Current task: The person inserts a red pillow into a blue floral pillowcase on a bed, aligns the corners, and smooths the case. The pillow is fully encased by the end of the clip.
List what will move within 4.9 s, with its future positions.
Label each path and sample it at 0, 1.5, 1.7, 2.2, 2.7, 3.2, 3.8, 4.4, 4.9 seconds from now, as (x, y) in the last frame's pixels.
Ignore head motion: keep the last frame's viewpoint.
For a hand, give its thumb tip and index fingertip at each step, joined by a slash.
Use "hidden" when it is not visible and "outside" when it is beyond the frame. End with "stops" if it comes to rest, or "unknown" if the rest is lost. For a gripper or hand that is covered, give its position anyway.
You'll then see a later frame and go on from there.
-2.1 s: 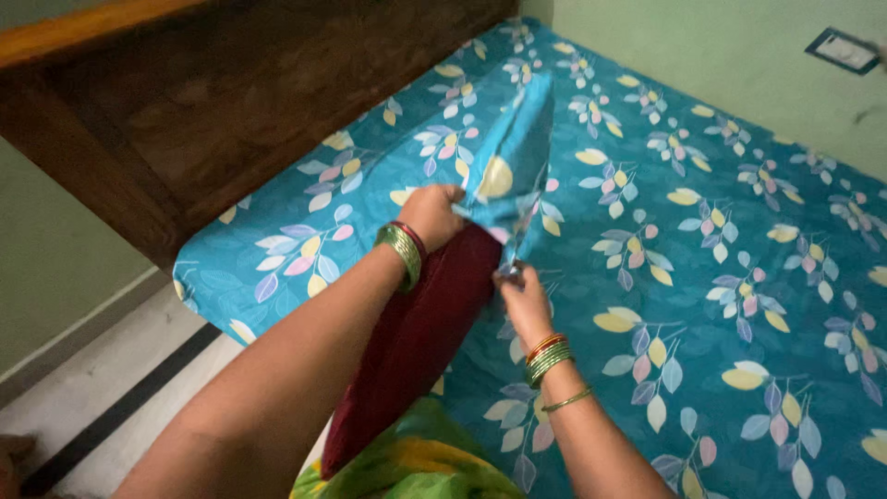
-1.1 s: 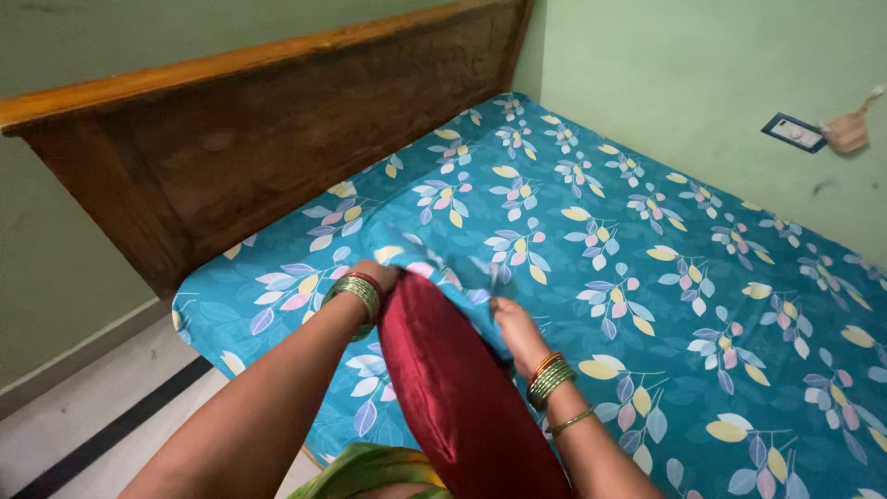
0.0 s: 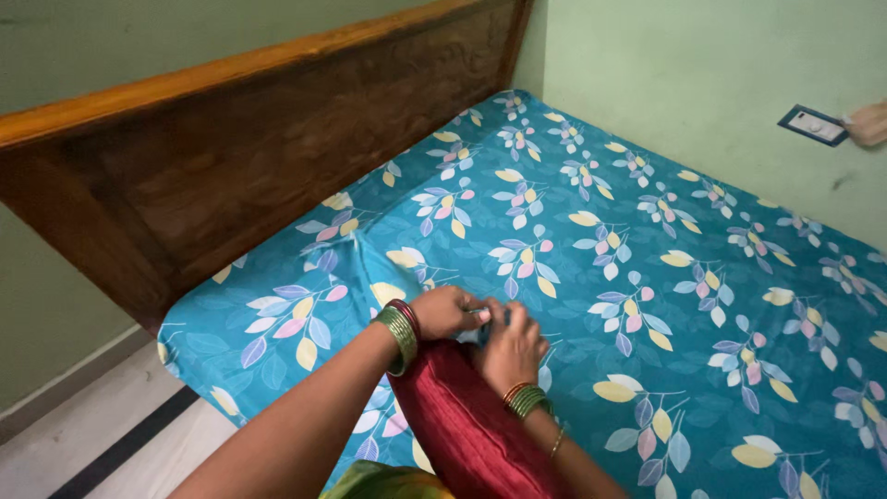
red satin pillow: (471, 423) (484, 435) (489, 433) (475, 453) (477, 442) (487, 440) (516, 385) (505, 386) (488, 338)
blue floral pillowcase: (402, 284) (435, 278) (432, 284) (387, 306) (403, 282) (446, 276) (358, 332) (415, 279) (374, 359)
left hand: (486, 318)/(478, 320) (505, 328)/(491, 329) (500, 330)/(486, 333) (484, 346)/(469, 347) (495, 301)/(491, 315) (532, 320)/(523, 332) (446, 321)/(419, 298) (426, 309)/(425, 302) (430, 259)/(433, 263)
right hand: (480, 351)/(492, 303) (513, 349)/(521, 332) (536, 400)/(535, 404) (474, 394)/(474, 396) (512, 394)/(504, 402) (544, 455)/(529, 466) (624, 333)/(662, 323) (579, 289)/(625, 264) (520, 243)/(562, 199)

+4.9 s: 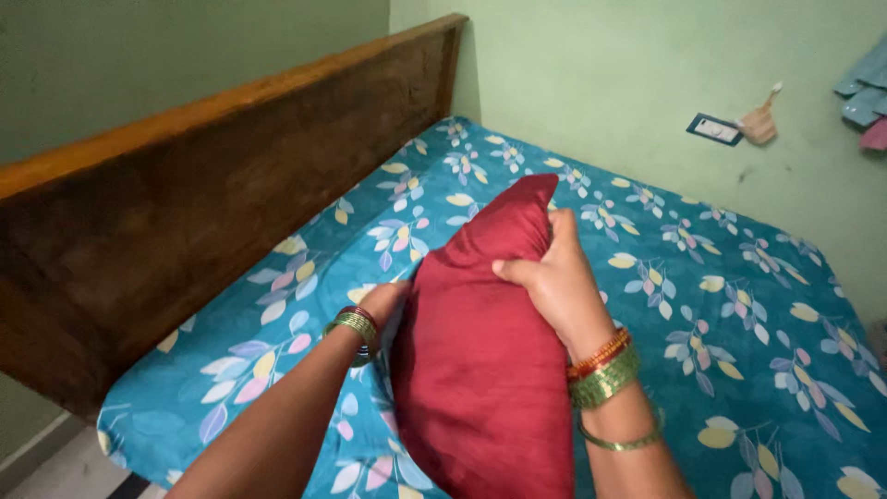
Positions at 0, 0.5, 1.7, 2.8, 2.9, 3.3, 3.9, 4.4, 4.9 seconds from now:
red satin pillow: (478, 360) (479, 338) (494, 322) (466, 341) (468, 345) (474, 350) (512, 371) (511, 380) (464, 382)
blue floral pillowcase: (363, 402) (370, 374) (376, 353) (379, 363) (380, 366) (386, 374) (400, 393) (399, 404) (490, 278)
left hand: (406, 290)/(409, 294) (398, 269)/(396, 274) (439, 218)/(431, 217) (468, 230)/(472, 226) (472, 228)/(478, 226) (477, 233)/(483, 235) (506, 256)/(512, 261) (497, 265)/(502, 266) (440, 265)/(430, 262)
right hand: (498, 265)/(530, 218) (483, 264)/(501, 206) (489, 268)/(487, 207) (433, 224)/(468, 189) (438, 221)/(468, 196) (554, 211)/(537, 212) (509, 368)/(501, 371) (505, 365)/(491, 371) (511, 268)/(495, 273)

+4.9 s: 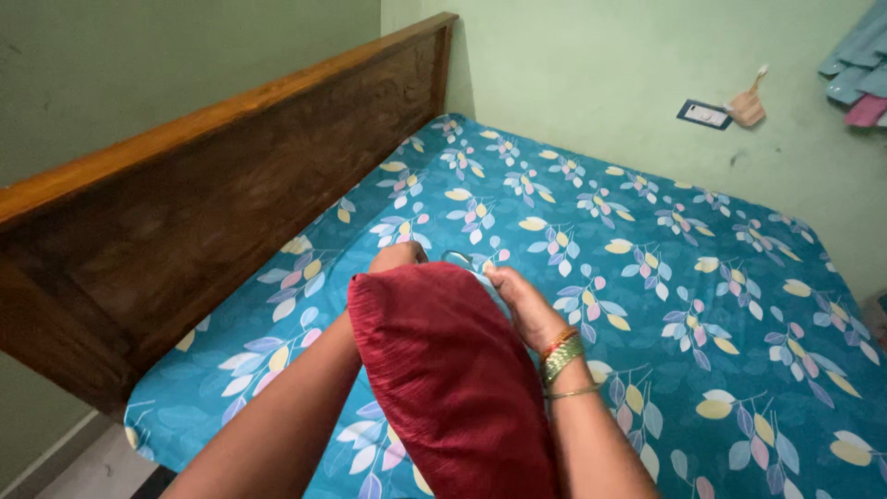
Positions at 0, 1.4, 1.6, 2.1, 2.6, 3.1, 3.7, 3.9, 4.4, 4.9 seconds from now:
red satin pillow: (457, 381) (500, 407) (524, 408) (560, 433) (543, 444) (552, 440) (560, 464) (558, 476) (572, 487) (512, 456)
blue floral pillowcase: (478, 280) (408, 420) (428, 407) (459, 427) (454, 449) (471, 435) (477, 366) (476, 364) (485, 375) (467, 380)
left hand: (430, 269)/(421, 267) (468, 271)/(470, 271) (499, 286)/(502, 280) (566, 344)/(558, 304) (543, 304)/(531, 294) (520, 332)/(529, 314) (501, 417)/(489, 406) (486, 409)/(487, 395) (472, 468)/(469, 458) (442, 411)/(436, 397)
right hand: (497, 269)/(483, 275) (498, 314)/(489, 307) (522, 314)/(515, 301) (583, 316)/(554, 305) (527, 350)/(518, 308) (554, 315)/(549, 311) (568, 341)/(567, 339) (565, 351)/(563, 347) (604, 353)/(603, 347) (608, 385)/(600, 394)

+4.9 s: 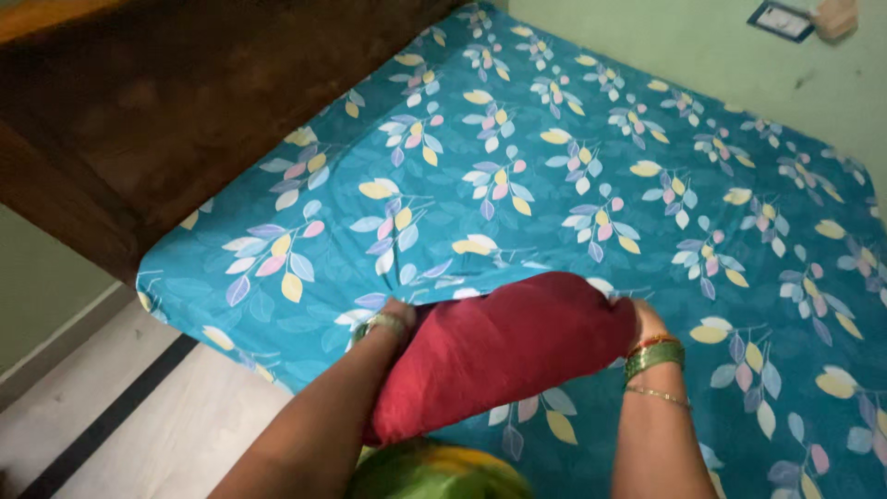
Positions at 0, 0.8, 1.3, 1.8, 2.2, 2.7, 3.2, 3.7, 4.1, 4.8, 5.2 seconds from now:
red satin pillow: (499, 353) (483, 213) (369, 209) (457, 200) (585, 240) (574, 251) (584, 265) (650, 284) (638, 283) (662, 306) (607, 294)
blue floral pillowcase: (464, 280) (464, 329) (456, 333) (499, 335) (519, 358) (517, 368) (512, 373) (545, 384) (548, 390) (500, 302) (466, 300)
left hand: (435, 305)/(431, 292) (392, 245)/(376, 243) (408, 250)/(407, 242) (459, 266)/(470, 254) (489, 291)/(525, 284) (495, 304)/(510, 303) (479, 278)/(477, 267) (519, 253)/(520, 251) (499, 327)/(499, 304) (657, 215)/(634, 201) (529, 214)/(519, 208)
right hand: (606, 301)/(596, 308) (614, 242)/(604, 230) (531, 211)/(523, 188) (525, 215)/(530, 183) (642, 224)/(691, 161) (583, 150)/(615, 111) (594, 170)/(632, 178) (723, 151)/(780, 175) (724, 148)/(770, 176) (689, 178)/(776, 157) (665, 168)/(675, 164)

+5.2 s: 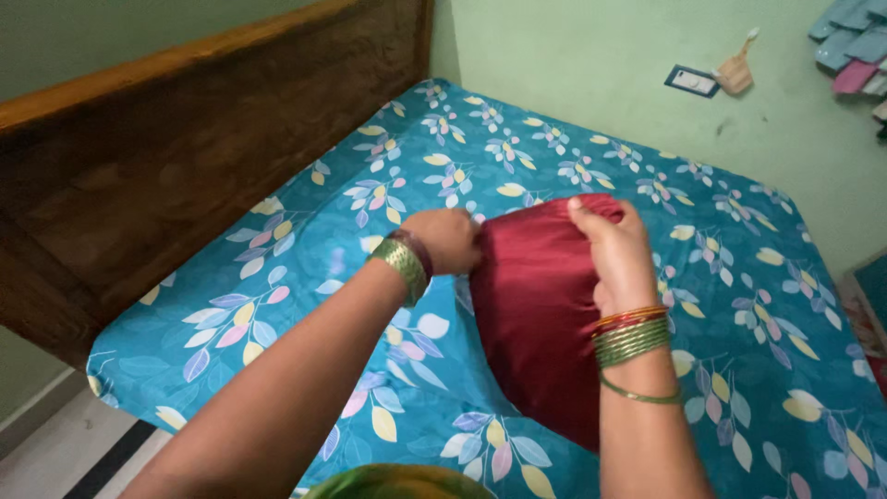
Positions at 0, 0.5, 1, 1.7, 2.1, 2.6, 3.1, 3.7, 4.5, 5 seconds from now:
red satin pillow: (547, 319) (535, 337) (534, 343) (478, 326) (460, 321) (393, 329) (382, 308) (366, 298) (405, 327) (404, 331)
blue floral pillowcase: (423, 340) (426, 389) (418, 402) (373, 411) (359, 405) hidden hidden (406, 333) hidden hidden
left hand: (471, 253)/(464, 250) (448, 331)/(439, 323) (448, 337)/(445, 337) (433, 311)/(424, 312) (439, 292)/(436, 287) (423, 277)/(417, 279) (429, 250)/(429, 252) (471, 208)/(490, 232) (447, 266)/(453, 260) (438, 258)/(436, 264)
right hand: (572, 202)/(582, 199) (610, 205)/(609, 215) (663, 242)/(672, 243) (611, 240)/(617, 252) (581, 222)/(586, 242) (475, 212)/(492, 227) (433, 191)/(457, 213) (430, 214)/(446, 222) (481, 263)/(473, 264) (461, 254)/(458, 257)

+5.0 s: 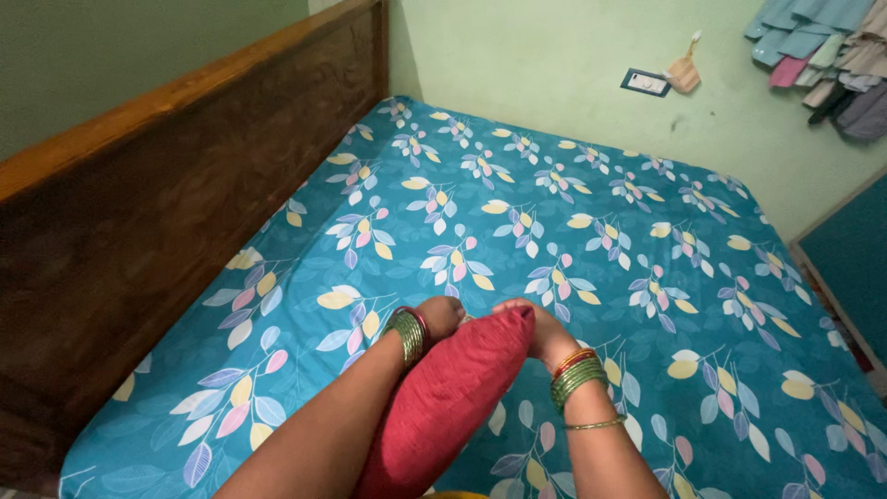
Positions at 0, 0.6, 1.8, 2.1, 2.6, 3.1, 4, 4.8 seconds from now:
red satin pillow: (443, 402) (442, 407) (463, 414) (470, 418) (475, 427) (444, 406) (432, 411) (421, 413)
blue floral pillowcase: hidden hidden hidden hidden hidden (473, 429) (462, 448) (459, 455)
left hand: (463, 311)/(460, 315) (479, 328)/(466, 326) (500, 322)/(495, 322) (522, 326)/(514, 320) (547, 430)/(562, 413) (520, 305)/(526, 295) (502, 307)/(505, 295) (499, 319)/(503, 297)
right hand: (498, 314)/(493, 315) (488, 320)/(493, 324) (498, 330)/(497, 333) (504, 341)/(510, 339) (518, 327)/(507, 330) (518, 336)/(505, 343) (506, 348)/(487, 345) (524, 349)/(495, 377)

